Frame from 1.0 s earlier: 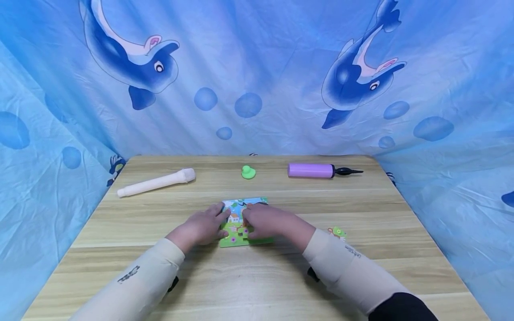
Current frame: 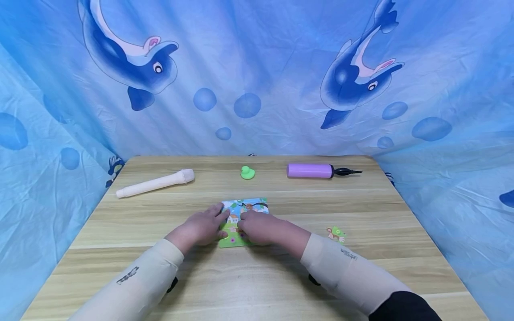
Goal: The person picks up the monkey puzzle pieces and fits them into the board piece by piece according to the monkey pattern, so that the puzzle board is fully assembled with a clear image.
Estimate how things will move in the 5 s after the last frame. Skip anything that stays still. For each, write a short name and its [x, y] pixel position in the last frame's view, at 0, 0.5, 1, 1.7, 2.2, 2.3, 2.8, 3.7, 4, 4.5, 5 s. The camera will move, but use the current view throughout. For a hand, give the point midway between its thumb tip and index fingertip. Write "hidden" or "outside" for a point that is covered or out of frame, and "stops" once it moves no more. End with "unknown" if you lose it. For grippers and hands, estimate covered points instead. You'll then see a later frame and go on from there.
green and orange monkey puzzle piece: [336, 234] [336, 234] [336, 234] [307, 229] [287, 225] [278, 223] [261, 228] [260, 230] hidden hidden hidden
right hand: [237, 237] [256, 237] [307, 225] [321, 235] [284, 229] [274, 224] [256, 225] [254, 238] stops

